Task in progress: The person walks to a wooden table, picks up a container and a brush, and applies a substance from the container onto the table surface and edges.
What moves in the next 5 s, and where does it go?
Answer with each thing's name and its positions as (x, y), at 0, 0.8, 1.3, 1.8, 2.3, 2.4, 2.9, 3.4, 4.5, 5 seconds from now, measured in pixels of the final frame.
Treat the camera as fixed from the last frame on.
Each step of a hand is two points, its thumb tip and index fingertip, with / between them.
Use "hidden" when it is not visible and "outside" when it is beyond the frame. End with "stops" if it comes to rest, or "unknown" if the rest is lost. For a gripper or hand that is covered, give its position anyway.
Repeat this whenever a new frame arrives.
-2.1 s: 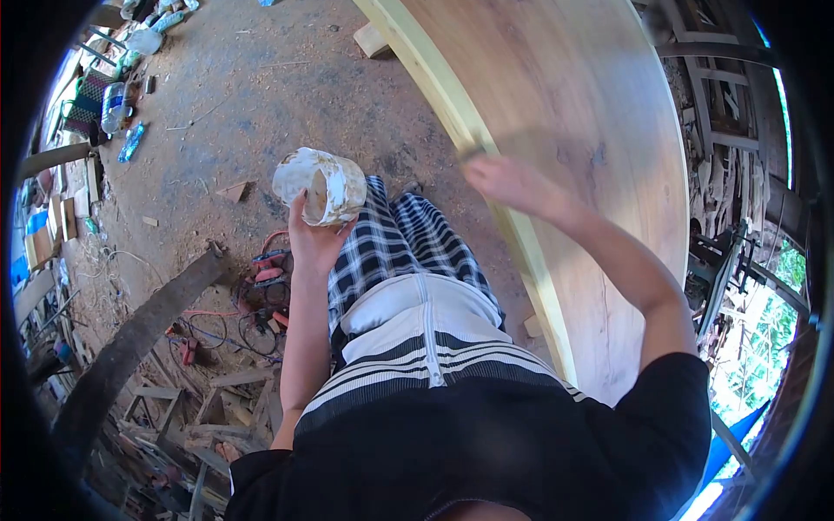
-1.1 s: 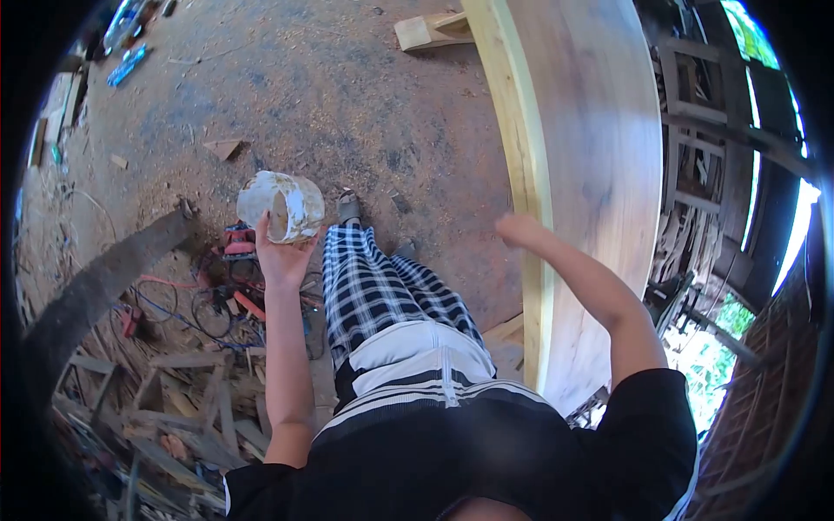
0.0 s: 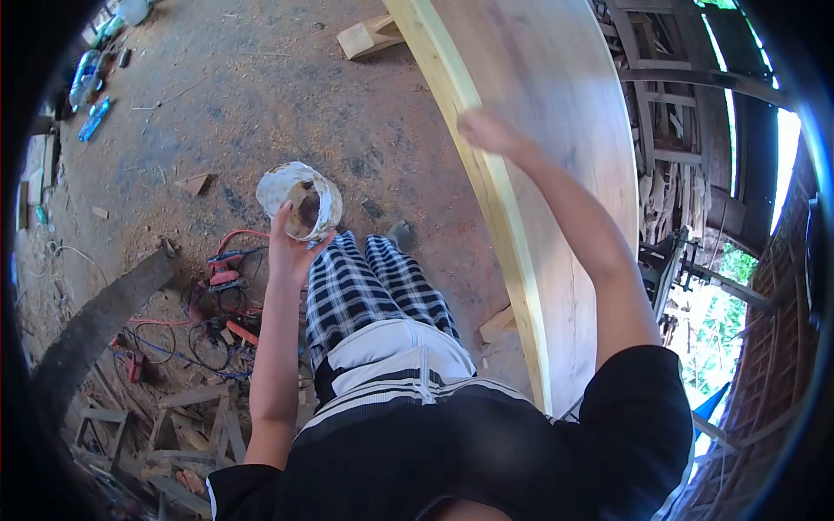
stained white plastic container: (301, 202) (415, 222) (487, 232) (502, 226) (485, 133) (475, 106) (479, 84) (483, 65) outside outside
wooden-handled paintbrush: (467, 120) (532, 244) (551, 292) (557, 288) (574, 319) (564, 290) (608, 136) (604, 242) (587, 156) (578, 122)
left hand: (288, 206)/(299, 199) (406, 225)/(413, 216) (483, 230)/(483, 224) (509, 222)/(502, 218) (489, 121)/(482, 132) (479, 93)/(473, 107) (484, 89)/(450, 51) (497, 67)/(464, 57) outside outside
right hand: (464, 134)/(469, 135) (530, 255)/(526, 250) (550, 311)/(545, 304) (560, 289)/(559, 284) (572, 315)/(572, 313) (561, 288)/(561, 287) (610, 151)/(611, 144) (609, 238)/(603, 234) (585, 153)/(583, 153) (585, 132)/(582, 128)

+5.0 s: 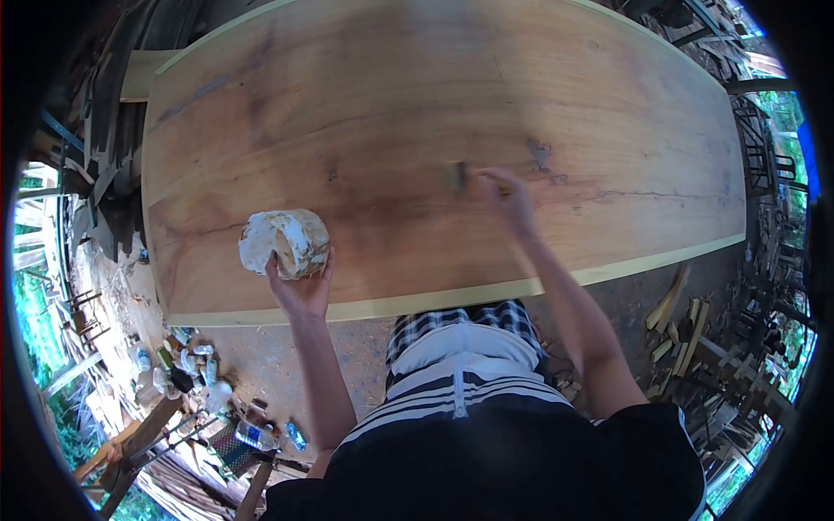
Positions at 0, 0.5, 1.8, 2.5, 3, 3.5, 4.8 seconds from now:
stained white plastic container: (284, 244) (281, 247) (280, 250) (281, 246) (280, 248) (279, 251) (309, 256)
wooden-handled paintbrush: (469, 178) (452, 147) (291, 125) (415, 76) (311, 81) (486, 48) (445, 190)
left hand: (270, 254)/(284, 238) (267, 257)/(281, 241) (264, 262)/(279, 247) (266, 257)/(281, 242) (266, 260)/(279, 246) (266, 262)/(278, 249) (295, 270)/(307, 247)
right hand: (484, 178)/(478, 172) (443, 167)/(445, 157) (294, 115)/(292, 119) (404, 76)/(410, 80) (309, 71)/(310, 73) (485, 47)/(488, 47) (440, 208)/(437, 200)

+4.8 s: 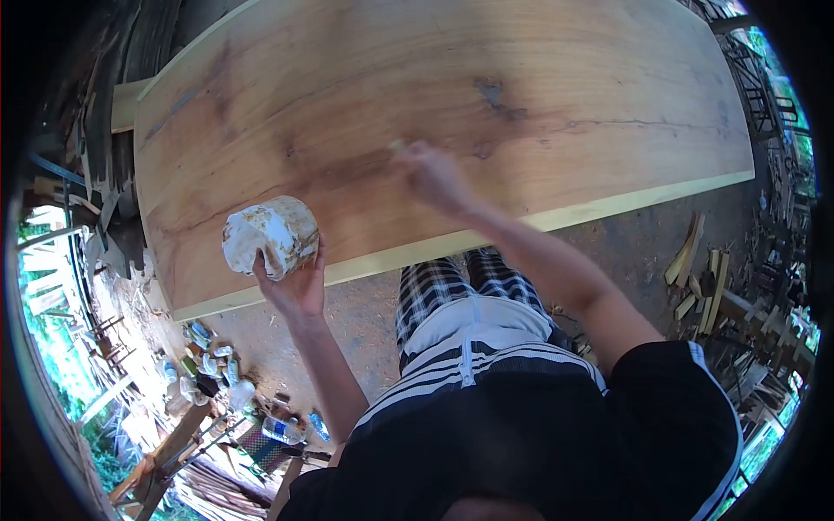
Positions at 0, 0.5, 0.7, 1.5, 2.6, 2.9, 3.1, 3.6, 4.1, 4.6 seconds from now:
stained white plastic container: (271, 237) (301, 246) (305, 250) (313, 266) (279, 280) (293, 279) (296, 277) (297, 276) (301, 262) (294, 254)
wooden-handled paintbrush: (404, 151) (588, 161) (557, 173) (596, 196) (390, 302) (621, 167) (662, 139) (368, 144) (591, 73) (364, 197)
left hand: (256, 252)/(271, 229) (283, 265)/(298, 236) (287, 269)/(303, 236) (297, 288)/(313, 251) (264, 304)/(285, 259) (282, 301)/(298, 263) (286, 302)/(301, 264) (289, 301)/(298, 266) (292, 283)/(301, 252) (282, 270)/(294, 240)
right hand: (402, 170)/(399, 163) (594, 158)/(590, 153) (562, 192)/(561, 182) (603, 209)/(600, 198) (405, 303)/(395, 295) (634, 163)/(627, 157) (666, 132)/(662, 126) (373, 132)/(371, 133) (601, 64)/(598, 61) (375, 190)/(367, 184)

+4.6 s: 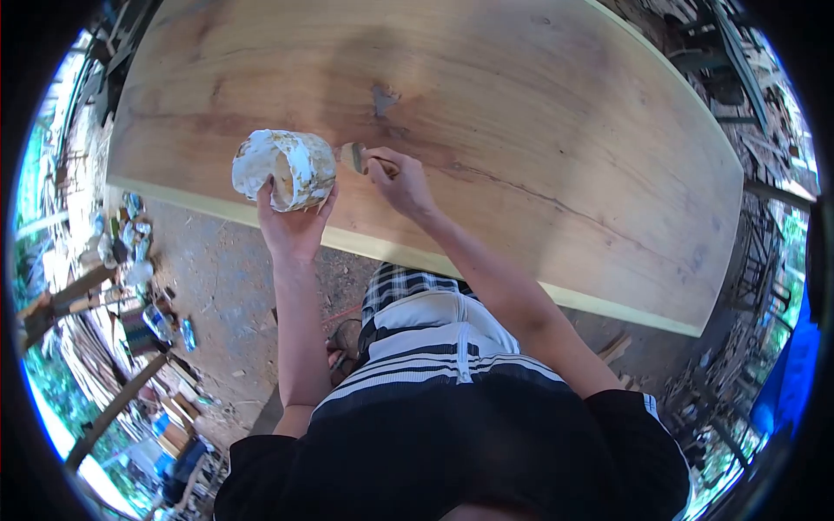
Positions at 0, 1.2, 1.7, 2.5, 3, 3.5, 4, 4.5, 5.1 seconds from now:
stained white plastic container: (284, 169) (287, 158) (284, 156) (366, 156) (275, 129) (266, 121) (264, 117) (272, 138) (365, 205)
wooden-handled paintbrush: (365, 160) (567, 207) (372, 138) (384, 172) (505, 103) (460, 71) (398, 36) (509, 84) (536, 143)
left hand: (268, 175)/(290, 159) (268, 166)/(290, 153) (269, 163)/(289, 148) (368, 168)/(321, 131) (271, 136)/(239, 134) (259, 125)/(254, 123) (256, 121)/(263, 115) (260, 143)/(267, 134) (372, 224)/(347, 192)
right hand: (378, 160)/(374, 152) (573, 212)/(568, 205) (387, 147)/(390, 132) (406, 190)/(404, 171) (499, 97)/(503, 101) (474, 69)/(471, 68) (379, 35)/(391, 44) (526, 79)/(518, 91) (540, 141)/(532, 142)

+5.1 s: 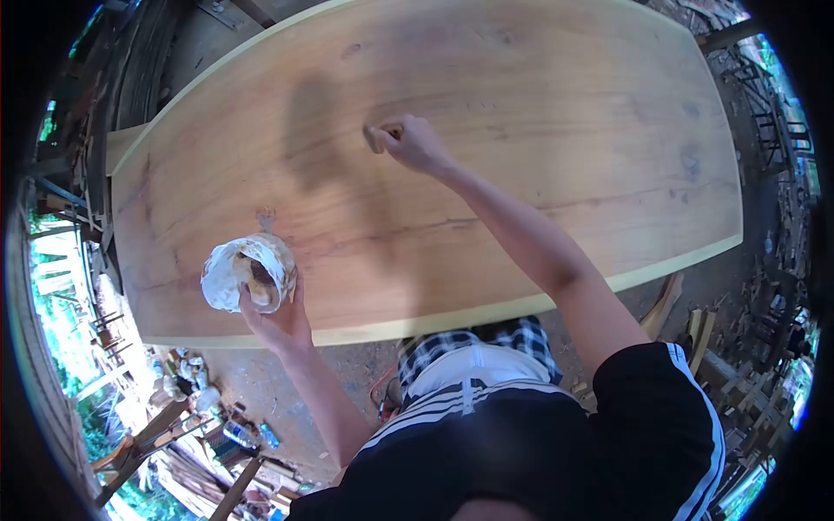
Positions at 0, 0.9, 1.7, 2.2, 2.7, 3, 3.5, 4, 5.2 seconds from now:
stained white plastic container: (249, 274) (303, 325) (307, 354) (301, 360) (306, 383) (307, 370) (321, 372) (335, 374) (306, 358)
wooden-handled paintbrush: (380, 135) (401, 170) (447, 200) (598, 190) (360, 245) (517, 226) (386, 278) (571, 254) (391, 277)
left hand: (243, 285)/(244, 270) (295, 343)/(298, 313) (299, 371)/(305, 345) (295, 376)/(300, 352) (303, 398)/(304, 372) (301, 385)/(306, 362) unknown
right hand: (379, 131)/(380, 136) (405, 174)/(403, 170) (448, 200)/(453, 198) (599, 182)/(596, 183) (364, 244)/(364, 236) (529, 221)/(524, 217) (384, 280)/(379, 270) (576, 251)/(569, 251) (406, 287)/(394, 277)

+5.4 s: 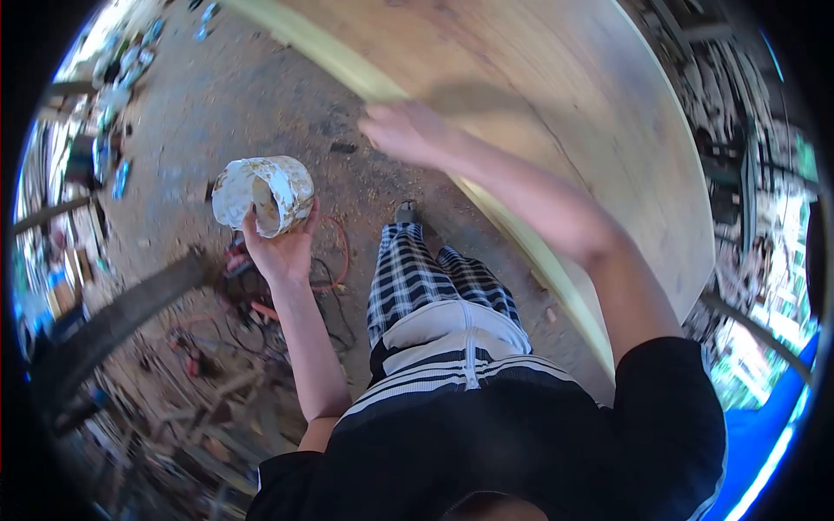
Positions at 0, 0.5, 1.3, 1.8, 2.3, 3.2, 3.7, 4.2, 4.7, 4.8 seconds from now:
stained white plastic container: (263, 195) (241, 308) (265, 309) (300, 298) (398, 333) (400, 348) (404, 316) (385, 326) (368, 335) (373, 326)
wooden-handled paintbrush: (370, 115) (441, 254) (451, 244) (471, 237) (507, 271) (497, 202) (573, 334) (471, 246) (521, 285) (498, 260)
left hand: (249, 208)/(264, 187) (234, 320)/(240, 299) (257, 322)/(264, 298) (293, 314)/(298, 288) (391, 354)/(395, 322) (396, 365)/(397, 335) (397, 333)/(402, 306) unknown
right hand: (378, 137)/(373, 128) (452, 245)/(457, 242) (460, 241)/(470, 239) (472, 247)/(478, 239) (510, 280)/(513, 274) (495, 217)/(493, 201) (576, 339)/(583, 334) (467, 259)/(470, 256) (517, 297)/(521, 293) (497, 275)/(498, 266)

